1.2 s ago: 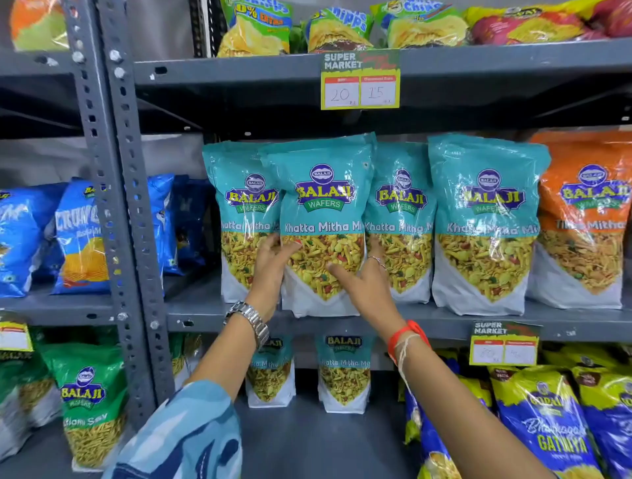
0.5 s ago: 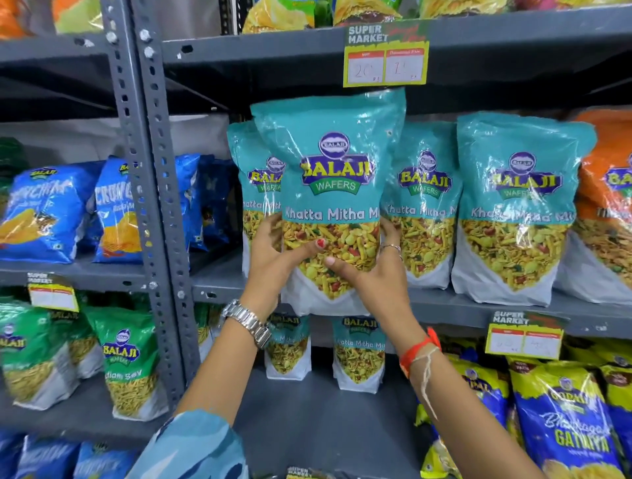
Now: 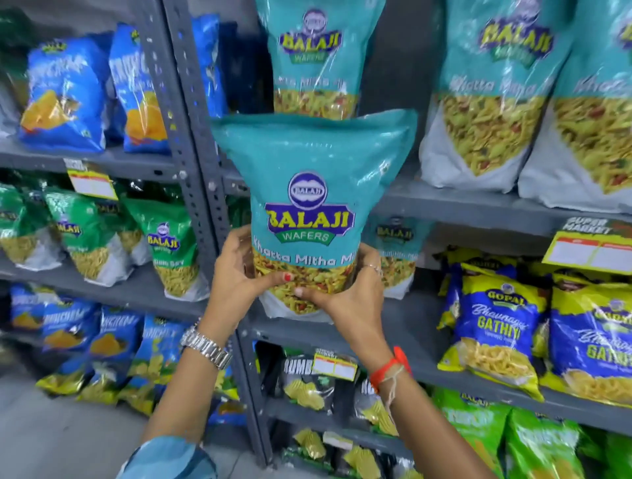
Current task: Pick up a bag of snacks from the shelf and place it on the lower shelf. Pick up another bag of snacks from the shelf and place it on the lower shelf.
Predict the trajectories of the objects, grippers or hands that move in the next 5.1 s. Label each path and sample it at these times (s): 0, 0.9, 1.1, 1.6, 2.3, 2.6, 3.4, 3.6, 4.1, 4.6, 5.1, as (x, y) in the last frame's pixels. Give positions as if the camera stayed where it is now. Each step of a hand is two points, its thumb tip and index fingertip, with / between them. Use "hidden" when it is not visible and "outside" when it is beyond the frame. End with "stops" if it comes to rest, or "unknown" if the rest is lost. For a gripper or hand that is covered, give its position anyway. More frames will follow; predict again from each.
teal Balaji Khatta Mitha snack bag: (307, 219) (299, 270) stops
teal Balaji Khatta Mitha snack bag: (591, 109) (591, 109) (591, 109) (591, 109) (620, 82) (623, 83) (538, 195) (479, 245) (418, 290) (396, 288) (406, 265)
left hand: (296, 273)/(264, 228) (287, 297)/(276, 270) (290, 288)/(268, 268) (384, 241)/(377, 218) (625, 117)/(560, 92) (615, 127)/(561, 95) (545, 263)/(505, 213) (458, 307)/(444, 261) (390, 321)/(379, 286) (374, 316)/(364, 286) (377, 281)/(366, 257)
right hand: (291, 289)/(343, 245) (288, 303)/(322, 288) (291, 304)/(332, 281) (450, 251)/(492, 236) (619, 132)/outside (594, 157)/outside (515, 287)/(578, 249) (451, 322)/(503, 294) (384, 331)/(430, 313) (371, 325)/(407, 313) (409, 298)/(440, 279)

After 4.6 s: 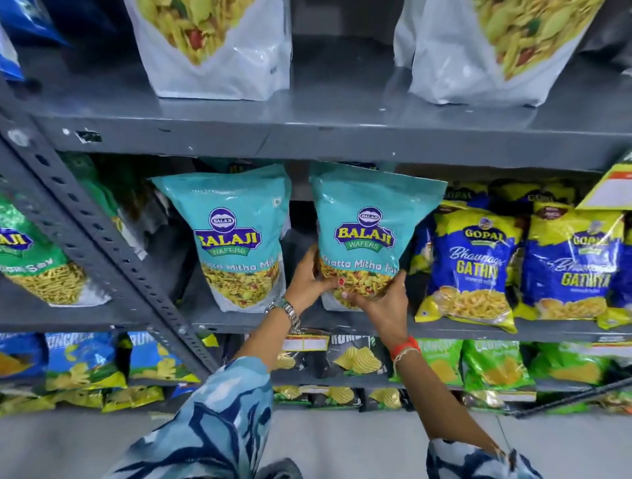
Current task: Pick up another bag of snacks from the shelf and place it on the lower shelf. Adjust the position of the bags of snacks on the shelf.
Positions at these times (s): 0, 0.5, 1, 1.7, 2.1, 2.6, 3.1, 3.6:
teal Balaji Khatta Mitha snack bag: (364, 240) (373, 210) stops
teal Balaji Khatta Mitha snack bag: (494, 44) (494, 44) (494, 44) outside outside outside outside outside
left hand: (344, 282)/(327, 246) (353, 256)/(334, 226) outside outside outside outside outside outside
right hand: (343, 294)/(381, 270) (395, 269)/(434, 239) outside outside outside outside outside outside

